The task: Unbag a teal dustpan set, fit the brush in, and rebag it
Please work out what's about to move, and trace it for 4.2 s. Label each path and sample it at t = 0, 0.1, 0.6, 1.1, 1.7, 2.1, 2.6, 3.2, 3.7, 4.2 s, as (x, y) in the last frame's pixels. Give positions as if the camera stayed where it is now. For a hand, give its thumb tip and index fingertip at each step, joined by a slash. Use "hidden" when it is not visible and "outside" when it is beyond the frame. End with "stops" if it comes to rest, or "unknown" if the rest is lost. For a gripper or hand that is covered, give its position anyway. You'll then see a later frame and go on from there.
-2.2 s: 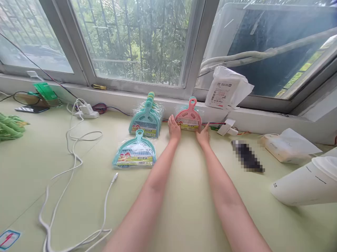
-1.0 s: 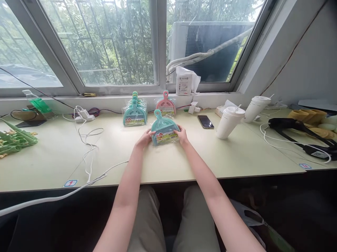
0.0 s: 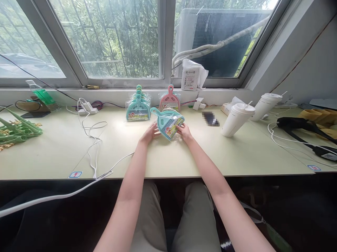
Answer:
teal dustpan: (168, 122) (168, 125) (165, 127) (169, 124) (175, 122) (160, 121) (169, 129) (160, 127) (161, 132) (162, 132)
small teal brush: (170, 124) (169, 125) (167, 128) (171, 125) (175, 122) (161, 123) (170, 132) (190, 125) (192, 133) (193, 134)
clear plastic bag: (169, 125) (168, 126) (160, 126) (143, 125) (118, 132) stops
colorful label card: (173, 129) (173, 128) (173, 129) (179, 126) (181, 125) (177, 124) (210, 130) stops
left hand: (159, 124)/(161, 122) (158, 123)/(158, 123) (145, 119)/(142, 117) (129, 124)/(130, 122) (134, 126)/(122, 117) (152, 120)/(155, 121) (163, 122)/(167, 124) (152, 126)/(153, 124) (151, 126)/(150, 126) (152, 128)/(152, 129)
right hand: (175, 125)/(178, 123) (175, 125)/(178, 123) (174, 127)/(175, 122) (179, 124)/(180, 121) (182, 123)/(185, 121) (176, 122)/(176, 127) (179, 120)/(178, 125) (197, 118)/(193, 120) (188, 127)/(190, 126) (191, 127)/(191, 126)

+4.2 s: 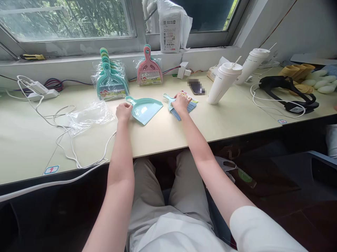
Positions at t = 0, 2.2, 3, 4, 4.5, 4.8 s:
teal dustpan: (145, 110) (153, 116) (141, 107) (139, 104) stops
small teal brush: (178, 107) (153, 119) (143, 109) (140, 105) stops
colorful label card: (194, 101) (194, 101) (173, 98) (140, 105) (142, 105) (139, 107)
right hand: (174, 99)/(175, 98) (149, 111)/(150, 106) (170, 100)/(172, 97) (138, 110)/(138, 101) (145, 101)/(150, 94) (145, 106)/(145, 104)

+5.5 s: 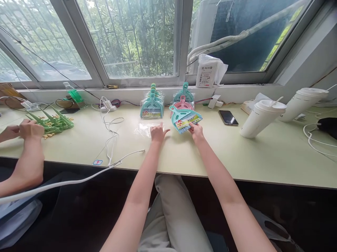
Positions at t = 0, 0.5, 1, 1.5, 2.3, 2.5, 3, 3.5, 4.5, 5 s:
teal dustpan: (184, 118) (185, 119) (186, 119) (178, 127) (179, 119) (176, 121) (180, 117) (179, 118) (184, 110) (158, 129)
small teal brush: (184, 119) (186, 120) (186, 119) (179, 128) (180, 120) (177, 122) (180, 119) (180, 120) (185, 112) (161, 129)
clear plastic bag: (148, 129) (154, 116) (159, 127) (147, 126) (158, 112) (164, 112) (173, 115) (175, 116) (184, 110) (159, 129)
colorful label card: (188, 122) (189, 121) (190, 121) (184, 128) (186, 122) (184, 124) (185, 121) (184, 122) (188, 117) (167, 131)
left hand: (167, 130)/(165, 125) (158, 125)/(162, 120) (162, 129)/(161, 126) (154, 126)/(156, 124) (158, 117)/(152, 115) (162, 118)/(160, 117) (174, 121)/(177, 122) (171, 119)/(172, 116) (161, 116)/(172, 113) unknown
right hand: (189, 123)/(191, 121) (191, 123)/(192, 121) (192, 122)/(193, 120) (187, 127)/(187, 125) (186, 121)/(187, 120) (183, 122)/(185, 121) (187, 120)/(189, 120) (186, 121)/(187, 120) (190, 117)/(191, 116) (170, 129)/(168, 125)

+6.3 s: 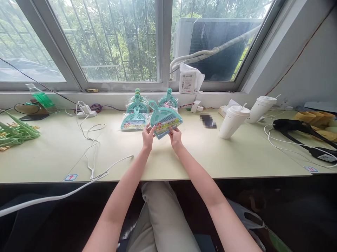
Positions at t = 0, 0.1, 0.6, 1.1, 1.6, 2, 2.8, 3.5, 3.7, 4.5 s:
teal dustpan: (164, 119) (163, 119) (161, 122) (163, 119) (163, 119) (164, 121) (162, 125) (160, 128) (162, 128) (163, 129)
small teal brush: (165, 122) (164, 122) (162, 124) (164, 122) (165, 122) (165, 123) (162, 126) (161, 129) stops
clear plastic bag: (164, 121) (163, 121) (161, 123) (163, 121) (163, 121) (164, 122) (162, 126) (160, 129) (162, 128) (163, 130)
colorful label card: (167, 126) (166, 126) (164, 127) (165, 126) (166, 126) (167, 127) (164, 130) (161, 133) stops
left hand: (155, 125)/(152, 122) (152, 124)/(149, 122) (149, 124)/(145, 127) (152, 124)/(154, 119) (154, 125)/(150, 122) (161, 131)/(160, 128) unknown
right hand: (170, 126)/(171, 124) (169, 126)/(170, 124) (166, 127)/(168, 126) (168, 126)/(170, 125) (167, 127)/(170, 125) (168, 127)/(170, 125) (176, 131)/(180, 122) (172, 129)/(173, 129) (174, 127)/(174, 127) (175, 130)/(175, 131)

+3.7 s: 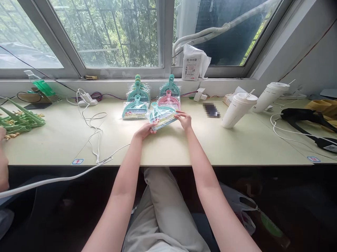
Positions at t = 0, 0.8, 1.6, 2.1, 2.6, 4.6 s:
teal dustpan: (162, 116) (163, 118) (165, 116) (164, 113) (189, 105) (189, 103)
small teal brush: (163, 118) (163, 118) (165, 117) (164, 115) (189, 106) (189, 105)
clear plastic bag: (162, 117) (163, 118) (165, 117) (164, 115) (188, 107) (189, 105)
colorful label card: (164, 122) (164, 123) (166, 121) (165, 121) (187, 113) (188, 112)
left hand: (158, 125)/(158, 123) (156, 120)/(151, 116) (156, 119)/(157, 121) (156, 124)/(153, 120) (159, 117)/(160, 110) unknown
right hand: (174, 115)/(175, 115) (175, 119)/(176, 120) (175, 119)/(176, 114) (176, 119)/(176, 115) (196, 114)/(195, 113) (197, 112)/(196, 111)

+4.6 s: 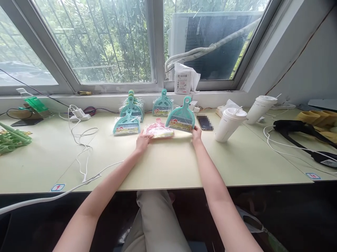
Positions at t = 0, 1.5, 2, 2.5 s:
teal dustpan: (182, 118) (160, 129) (158, 129) (159, 126)
small teal brush: (182, 119) (160, 130) (158, 129) (159, 127)
clear plastic bag: (182, 119) (160, 130) (158, 129) (159, 127)
colorful label card: (181, 126) (161, 135) stops
right hand: (190, 127)/(190, 125) (173, 132)/(174, 131) (170, 133)/(171, 133) (168, 134)/(171, 125)

